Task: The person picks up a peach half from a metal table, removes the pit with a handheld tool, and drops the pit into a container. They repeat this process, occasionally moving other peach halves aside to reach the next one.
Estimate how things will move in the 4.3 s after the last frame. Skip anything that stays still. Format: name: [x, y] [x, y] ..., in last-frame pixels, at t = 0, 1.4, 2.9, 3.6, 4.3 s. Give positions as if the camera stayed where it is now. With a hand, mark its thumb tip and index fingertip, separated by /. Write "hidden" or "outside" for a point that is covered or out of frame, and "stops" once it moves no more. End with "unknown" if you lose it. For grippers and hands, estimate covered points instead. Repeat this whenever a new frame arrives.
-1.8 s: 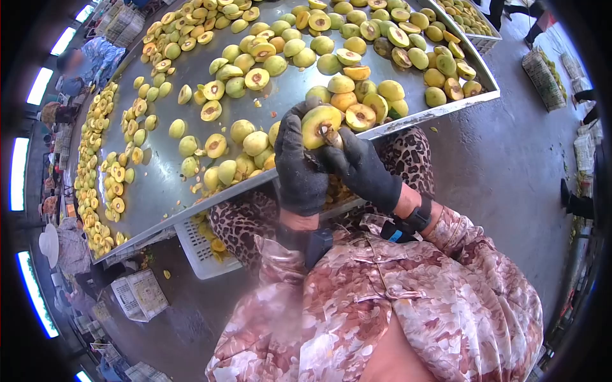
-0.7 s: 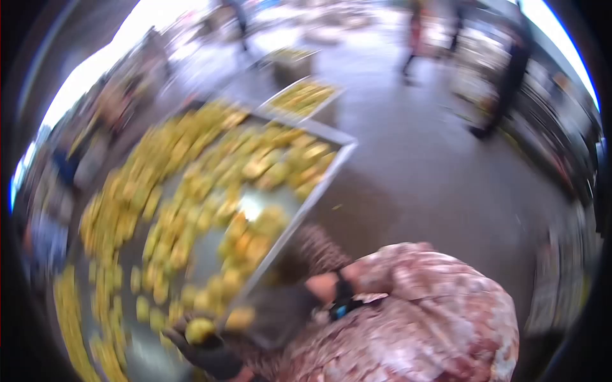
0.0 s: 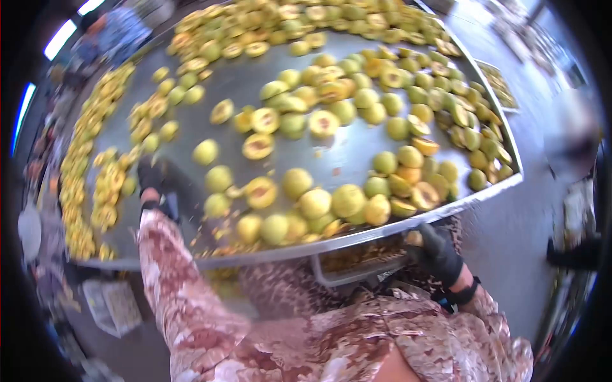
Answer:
pitting tool with metal loop: [413, 238] [434, 122] [424, 227] hidden hidden
yellow peach half: hidden hidden [432, 217] [463, 273] hidden
left hand: [158, 160]/[150, 152] [419, 132]/[413, 124] [423, 211]/[429, 196] [466, 255]/[461, 254] [482, 175]/[495, 151]
right hand: [409, 247]/[411, 232] [435, 133]/[435, 127] [421, 241]/[415, 225] [432, 285]/[422, 251] [413, 282]/[407, 278]

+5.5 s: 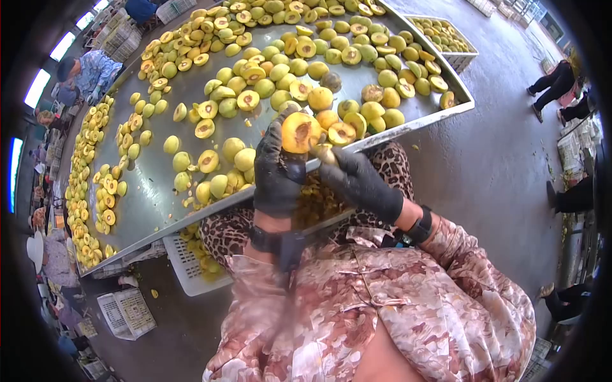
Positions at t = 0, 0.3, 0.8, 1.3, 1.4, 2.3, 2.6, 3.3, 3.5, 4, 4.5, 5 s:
pitting tool with metal loop: [323, 153] [338, 145] [335, 175] [333, 197] [332, 200] [340, 156] [337, 150] [329, 171] [334, 184] [342, 189] [348, 193] [353, 196]
orange peach half: [300, 133] [325, 135] [349, 143] [180, 239] [185, 251] hidden hidden hidden hidden hidden hidden hidden
yellow-green peach half: [300, 90] [300, 90] [300, 90] [283, 87] [280, 87] [245, 83] [310, 130] [321, 153] [334, 168] [271, 203] [188, 209] hidden
left hand: [290, 134]/[294, 114] [328, 138]/[319, 112] [361, 157]/[355, 131] [194, 195]/[197, 184] [172, 216]/[173, 208] [248, 92]/[245, 80] [302, 140]/[302, 131] [297, 134]/[322, 136] [318, 135]/[334, 152] [237, 180]/[261, 194] [168, 201]/[170, 200] [274, 105]/[267, 99]
right hand: [324, 170]/[322, 167] [332, 159]/[329, 156] [321, 173]/[315, 166] [343, 212]/[338, 209] [337, 208]/[335, 206] [340, 168]/[337, 168] [336, 161]/[338, 157] [325, 179]/[321, 164] [330, 190]/[320, 180] [281, 235]/[277, 237] [329, 204]/[331, 200] [356, 203]/[356, 197]

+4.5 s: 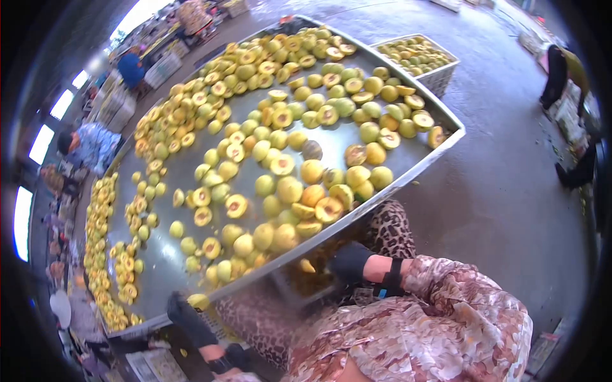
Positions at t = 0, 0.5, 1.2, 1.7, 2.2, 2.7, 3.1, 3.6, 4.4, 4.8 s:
pitting tool with metal loop: [337, 274] [345, 273] [337, 242] [318, 245] [299, 240] [297, 247] [302, 248] [316, 257] [331, 267] [342, 246]
yellow peach half with red center: [236, 205] hidden hidden [280, 251] [272, 252] [270, 265] [274, 276] [358, 316] hidden hidden
left hand: [181, 291]/[182, 289] [262, 184]/[255, 178] [360, 207]/[356, 187] [291, 241]/[278, 221] [251, 236]/[271, 217] [244, 242]/[267, 225] [241, 242]/[266, 220] [290, 276]/[300, 251] [286, 164]/[277, 151] [239, 156]/[248, 149]
right hand: [326, 280]/[328, 274] [349, 279]/[349, 273] [341, 256]/[339, 242] [319, 259]/[322, 254] [296, 254]/[302, 248] [295, 262]/[302, 255] [297, 263]/[306, 253] [317, 287]/[312, 282] [339, 272]/[331, 265] [341, 258]/[338, 247]

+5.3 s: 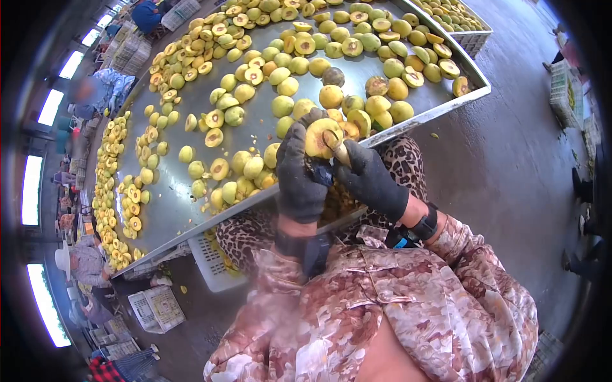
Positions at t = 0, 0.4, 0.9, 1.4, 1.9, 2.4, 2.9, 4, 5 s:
pitting tool with metal loop: [339, 151] [333, 177] [323, 198] [354, 181] [368, 147] [331, 142] [321, 148] [327, 187] [377, 176]
yellow-green peach half: [323, 138] [326, 156] hidden hidden hidden hidden hidden hidden hidden
peach half with dark skin: [333, 77] [333, 77] [333, 77] [330, 73] [326, 68] [311, 138] [299, 142] [319, 173] hidden
left hand: [315, 137]/[316, 118] [306, 140]/[325, 140] [188, 207]/[185, 197] [338, 72]/[336, 59] [316, 66]/[322, 56] [305, 142]/[305, 118] [295, 143]/[292, 123] [300, 147]/[322, 159] [390, 92]/[381, 79]
right hand: [339, 165]/[336, 159] [322, 182]/[316, 174] [329, 204]/[334, 201] [357, 190]/[361, 184] [367, 159]/[371, 155] [330, 155]/[336, 152] [316, 162]/[326, 154] [327, 200]/[313, 197] [374, 188]/[380, 186]

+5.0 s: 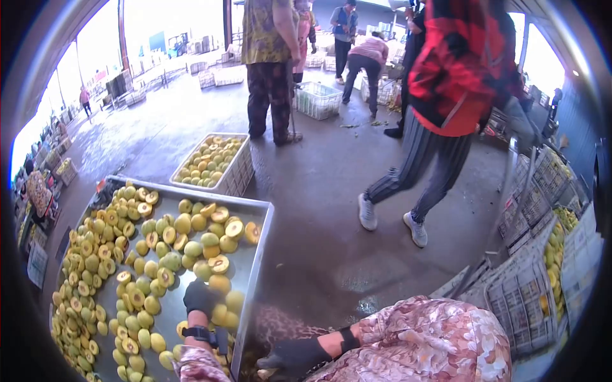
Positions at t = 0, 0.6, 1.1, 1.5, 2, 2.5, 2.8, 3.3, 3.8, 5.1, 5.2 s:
pitting tool with metal loop: [267, 372] outside outside outside outside outside [271, 378] outside outside [266, 377] [271, 368]
yellow peach half: [185, 354] [185, 354] [185, 354] [185, 354] [185, 354] [185, 354] [184, 364] outside outside hidden hidden
left hand: [218, 292]/[204, 286] outside outside outside outside outside [188, 327]/[177, 330] outside outside [191, 315]/[178, 296] [195, 314]/[187, 297]
right hand: [274, 380]/[276, 374] outside outside outside outside outside outside/[278, 380] outside outside outside/[271, 378] [273, 375]/[276, 371]

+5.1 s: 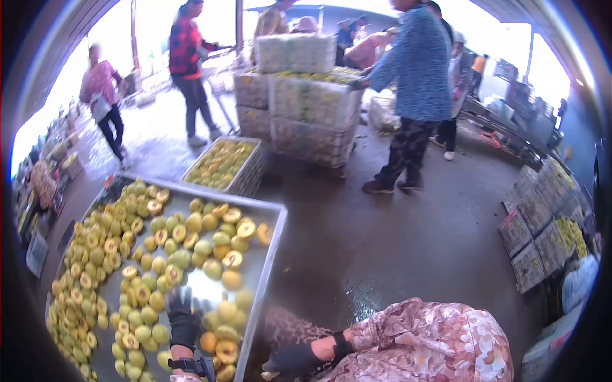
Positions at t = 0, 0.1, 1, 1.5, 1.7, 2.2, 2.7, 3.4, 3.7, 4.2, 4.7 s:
pitting tool with metal loop: [270, 374] [275, 366] [230, 362] outside hidden hidden hidden hidden hidden [218, 350] [223, 372]
orange-yellow peach half: hidden hidden [215, 375] outside outside hidden hidden hidden hidden hidden hidden
yellow peach half with red center: hidden hidden hidden hidden hidden hidden hidden hidden hidden [191, 377] outside
left hand: [197, 312]/[185, 293] [201, 312]/[194, 295] [217, 375]/[203, 361] outside/[207, 376] outside unknown
right hand: [275, 380]/[275, 376] [277, 372]/[280, 369] [237, 373]/[236, 371] outside outside outside [202, 234]/[197, 230] [198, 257]/[191, 247] [190, 278]/[187, 272] [227, 363]/[217, 354] outside/[233, 378]

